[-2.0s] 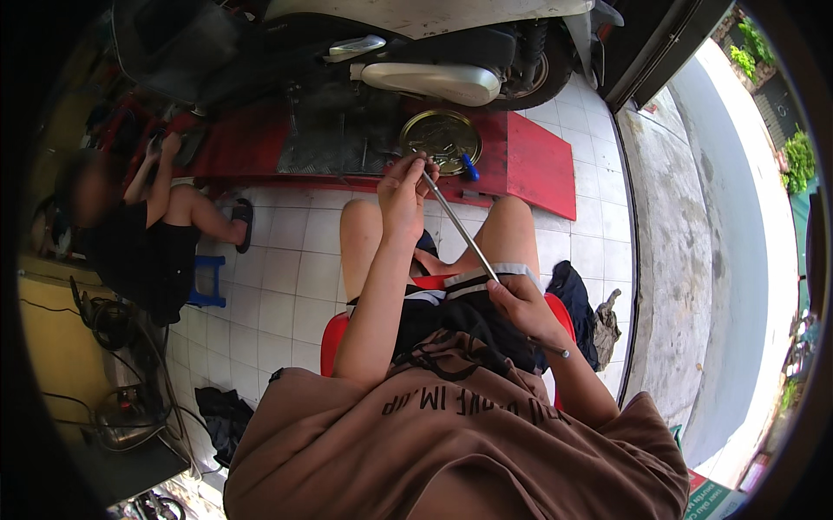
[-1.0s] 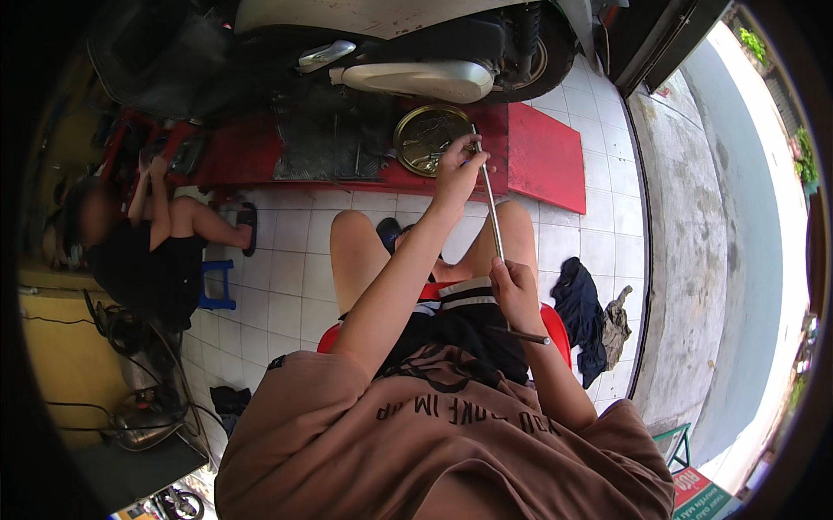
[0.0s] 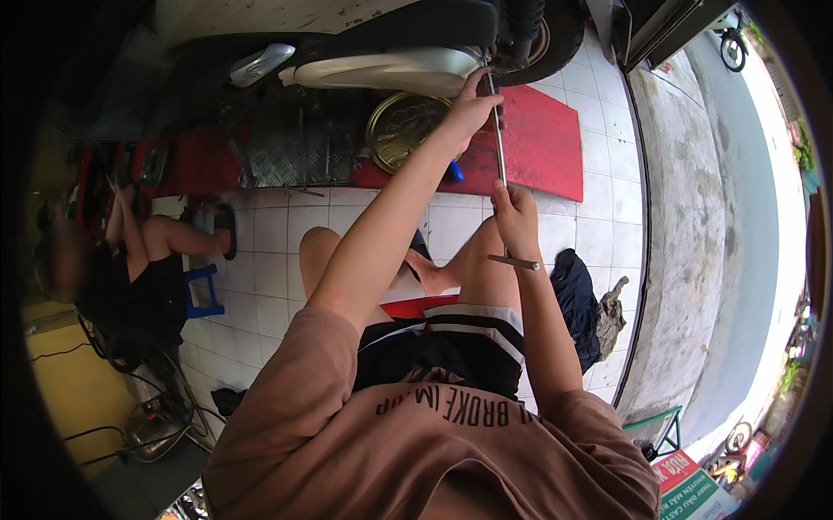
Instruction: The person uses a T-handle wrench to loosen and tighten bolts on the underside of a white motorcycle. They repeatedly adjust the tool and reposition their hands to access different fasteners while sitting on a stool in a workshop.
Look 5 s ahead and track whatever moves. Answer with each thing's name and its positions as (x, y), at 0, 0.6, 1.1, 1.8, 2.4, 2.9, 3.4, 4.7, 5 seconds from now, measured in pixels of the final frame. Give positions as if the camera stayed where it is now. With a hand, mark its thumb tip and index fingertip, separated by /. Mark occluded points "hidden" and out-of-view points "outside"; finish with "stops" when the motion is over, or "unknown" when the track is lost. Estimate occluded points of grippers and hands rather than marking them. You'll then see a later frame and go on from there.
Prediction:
metal T-handle wrench: (501, 162) (488, 142) (468, 145) (463, 154) (461, 146) (465, 131) (449, 146) (465, 227) (465, 227)
left hand: (502, 100)/(489, 72) (448, 227)/(457, 230) (487, 239)/(482, 212) (482, 260)/(454, 211) (472, 245)/(442, 204) (457, 222)/(457, 237) (433, 205)/(435, 205) (460, 248)/(454, 239) (463, 268)/(452, 266)
right hand: (496, 181)/(494, 207) (483, 150)/(484, 174) (477, 199)/(489, 205) (456, 168)/(461, 177) (461, 158)/(466, 168) (468, 145)/(467, 151) (452, 174)/(444, 178) (506, 194)/(500, 200) (466, 255)/(468, 256)

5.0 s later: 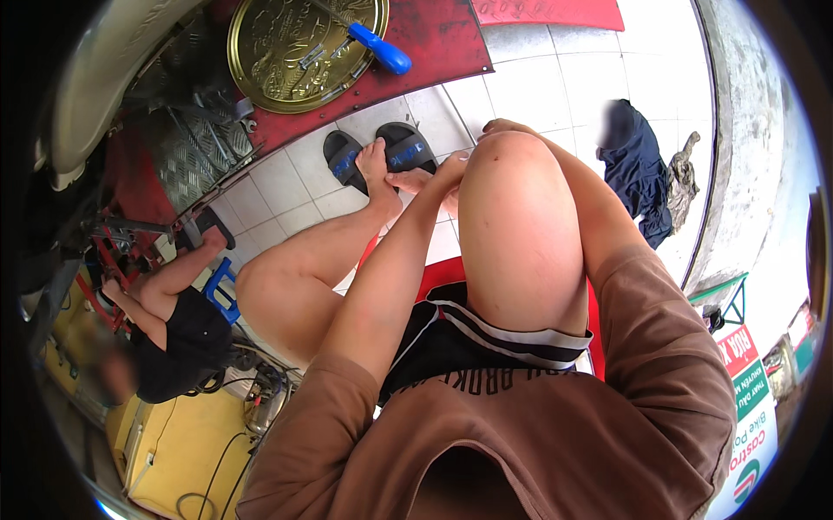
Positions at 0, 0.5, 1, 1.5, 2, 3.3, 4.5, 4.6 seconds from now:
metal T-handle wrench: (458, 117) (457, 115) (523, 111) (730, 59) (132, 383) outside outside hidden
left hand: (481, 161)/(466, 156) (466, 140)/(481, 151) (477, 166)/(480, 176) (417, 157)/(411, 130) (488, 296)/(485, 260) (460, 305)/(411, 258) (402, 395)/(225, 340) (426, 408)/(240, 359)
right hand: (479, 139)/(484, 135) (469, 128)/(470, 131) (508, 118)/(503, 126) outside/(653, 9) outside/(381, 13) (421, 193)/(473, 203) (209, 162)/(312, 197) (207, 162)/(300, 200)

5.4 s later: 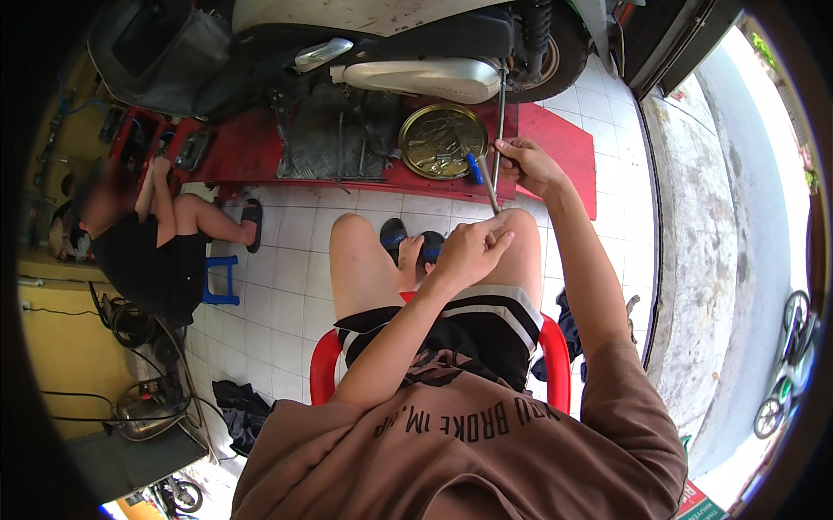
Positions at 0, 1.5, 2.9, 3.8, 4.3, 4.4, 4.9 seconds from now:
left hand: (505, 228)/(505, 208) (514, 220)/(522, 197) (492, 209)/(493, 199) (501, 209)/(497, 189) (523, 228)/(521, 213) (508, 210)/(505, 209) (496, 198)/(487, 194)
right hand: (496, 139)/(491, 152) (489, 160)/(486, 171) (501, 177)/(495, 183) (499, 174)/(491, 177) (499, 167)/(493, 169) (498, 165)/(493, 166) (493, 168)/(492, 175)

